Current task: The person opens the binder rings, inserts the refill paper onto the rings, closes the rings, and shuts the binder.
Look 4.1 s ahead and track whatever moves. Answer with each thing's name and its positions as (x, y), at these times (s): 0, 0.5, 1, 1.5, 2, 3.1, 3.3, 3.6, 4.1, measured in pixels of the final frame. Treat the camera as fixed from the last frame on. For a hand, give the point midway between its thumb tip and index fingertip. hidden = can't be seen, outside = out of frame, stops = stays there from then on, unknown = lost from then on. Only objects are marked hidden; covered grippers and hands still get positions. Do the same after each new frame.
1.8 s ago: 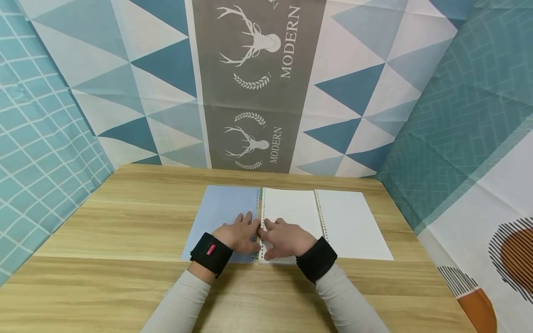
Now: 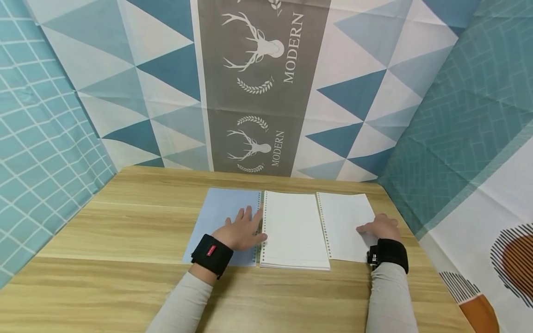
white punched refill paper: (349, 226) (351, 223) (354, 220) (356, 206) (353, 199) (344, 183) (341, 182) (331, 178) (320, 176)

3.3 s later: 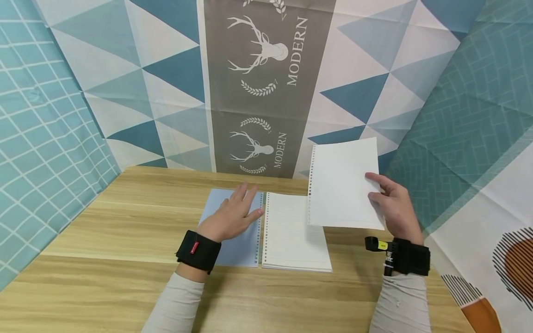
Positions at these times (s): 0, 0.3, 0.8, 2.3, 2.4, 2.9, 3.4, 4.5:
white punched refill paper: (344, 183) (334, 180) (323, 178) (304, 183) (303, 183) (300, 193) (299, 195) (298, 207)
right hand: (367, 183) (358, 180) (345, 179) (323, 184) (322, 185) (316, 190) (315, 192) (310, 199)

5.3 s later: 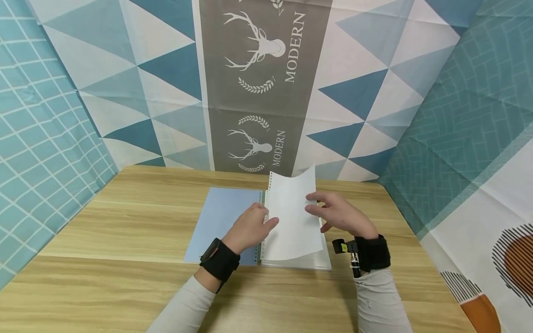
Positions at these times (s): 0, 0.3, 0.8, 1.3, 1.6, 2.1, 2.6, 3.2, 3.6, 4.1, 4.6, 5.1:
white punched refill paper: (293, 217) (294, 219) (296, 221) (294, 220) (293, 220) (292, 222) (292, 223) stops
left hand: (265, 225) (267, 229) (271, 230) (268, 231) (268, 231) (268, 233) (267, 235) (266, 238) (263, 245) (259, 256) (262, 251) (263, 252)
right hand: (302, 205) (302, 207) (302, 208) (302, 208) (301, 207) (301, 209) (301, 211) (302, 212) (303, 215) (307, 218) (269, 203) (262, 197)

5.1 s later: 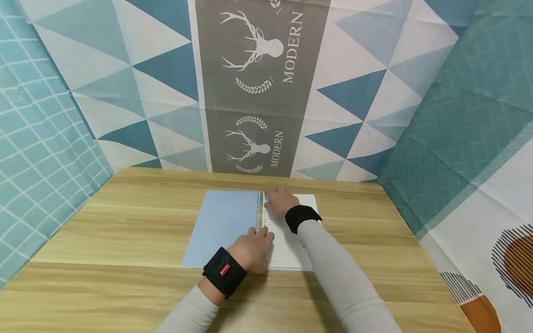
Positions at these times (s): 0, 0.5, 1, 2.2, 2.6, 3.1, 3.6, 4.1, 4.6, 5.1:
left hand: (262, 254) (256, 212) (257, 206) (259, 207) (255, 235) (251, 240) (251, 240) (254, 239) (256, 239) (253, 248)
right hand: (260, 198) (259, 198) (261, 199) (258, 209) (261, 237) stops

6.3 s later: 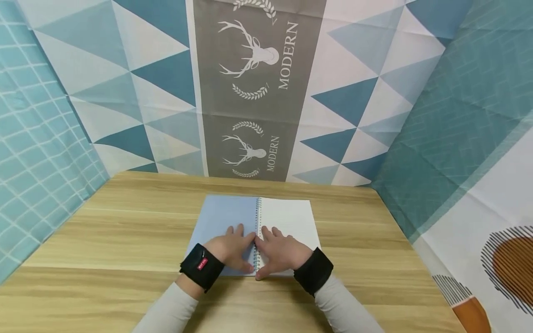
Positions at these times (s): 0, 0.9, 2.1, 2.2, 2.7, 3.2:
light blue ring binder: (257, 235) (260, 234) (288, 229) (291, 230) (290, 235) hidden
left hand: (246, 255) (191, 249) (263, 231) (264, 235) (264, 242) unknown
right hand: (249, 259) (254, 263) (299, 200) (307, 199) (303, 225) unknown

